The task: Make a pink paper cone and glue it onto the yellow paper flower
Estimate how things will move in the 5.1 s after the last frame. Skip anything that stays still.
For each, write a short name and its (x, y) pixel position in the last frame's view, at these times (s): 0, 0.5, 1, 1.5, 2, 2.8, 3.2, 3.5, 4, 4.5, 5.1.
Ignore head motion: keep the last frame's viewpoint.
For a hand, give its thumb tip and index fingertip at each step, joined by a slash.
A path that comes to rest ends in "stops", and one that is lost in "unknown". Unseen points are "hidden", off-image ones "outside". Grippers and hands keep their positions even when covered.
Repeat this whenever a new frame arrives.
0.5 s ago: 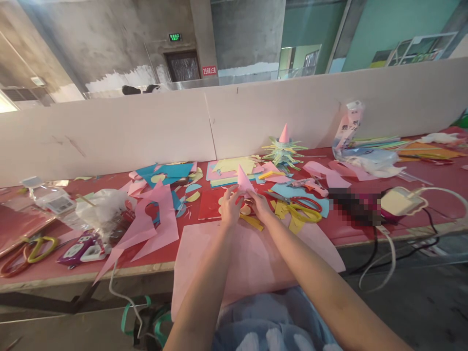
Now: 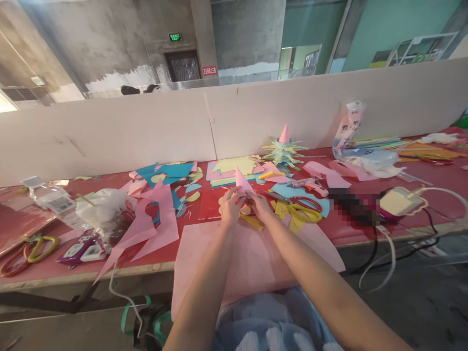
left hand: (243, 197)/(247, 195) (244, 199)/(247, 195) (243, 196)/(246, 196) (241, 195)/(242, 191) (240, 195)/(240, 193) (242, 193)/(237, 186) (241, 193)/(236, 186) (241, 194)/(236, 186) (240, 191)/(237, 187) (240, 191)/(237, 186) (247, 199)/(250, 191)

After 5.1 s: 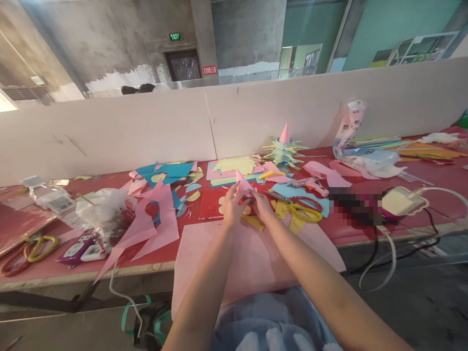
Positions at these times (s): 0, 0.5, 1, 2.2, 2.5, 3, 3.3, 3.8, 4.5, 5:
left hand: (247, 199)/(250, 191) (244, 197)/(249, 194) (243, 196)/(246, 195) (241, 195)/(240, 186) (241, 194)/(239, 185) (241, 191)/(237, 182) (243, 192)/(238, 183) (239, 193)/(239, 187) (246, 198)/(249, 193) (244, 197)/(247, 196)

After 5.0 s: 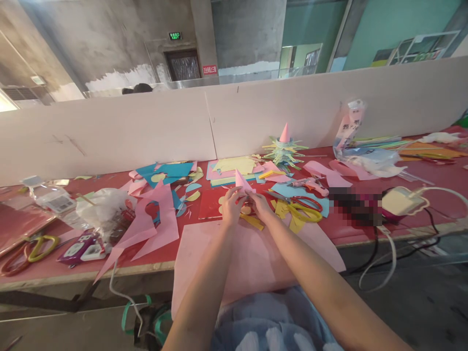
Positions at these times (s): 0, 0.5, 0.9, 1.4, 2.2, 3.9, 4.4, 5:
left hand: (244, 196)/(247, 196) (242, 195)/(243, 195) (241, 195)/(242, 191) (241, 195)/(241, 186) (240, 195)/(242, 187) unknown

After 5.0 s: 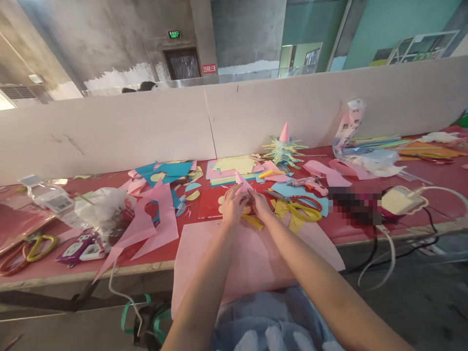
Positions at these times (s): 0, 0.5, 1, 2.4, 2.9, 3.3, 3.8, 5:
left hand: (246, 197)/(250, 194) (246, 198)/(249, 196) (244, 196)/(247, 196) (238, 193)/(241, 192) stops

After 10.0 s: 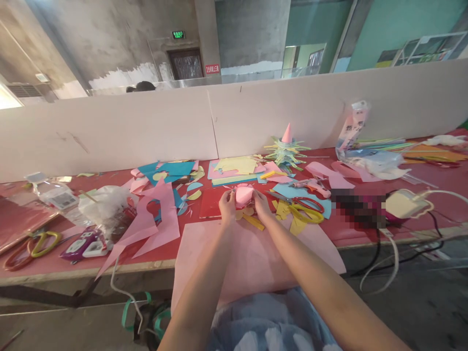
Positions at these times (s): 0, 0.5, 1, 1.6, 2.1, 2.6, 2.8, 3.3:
left hand: (234, 190)/(236, 191) (229, 190)/(227, 187) (226, 187)/(232, 187) (228, 189)/(227, 184) (230, 189)/(228, 185) (227, 188)/(232, 187) stops

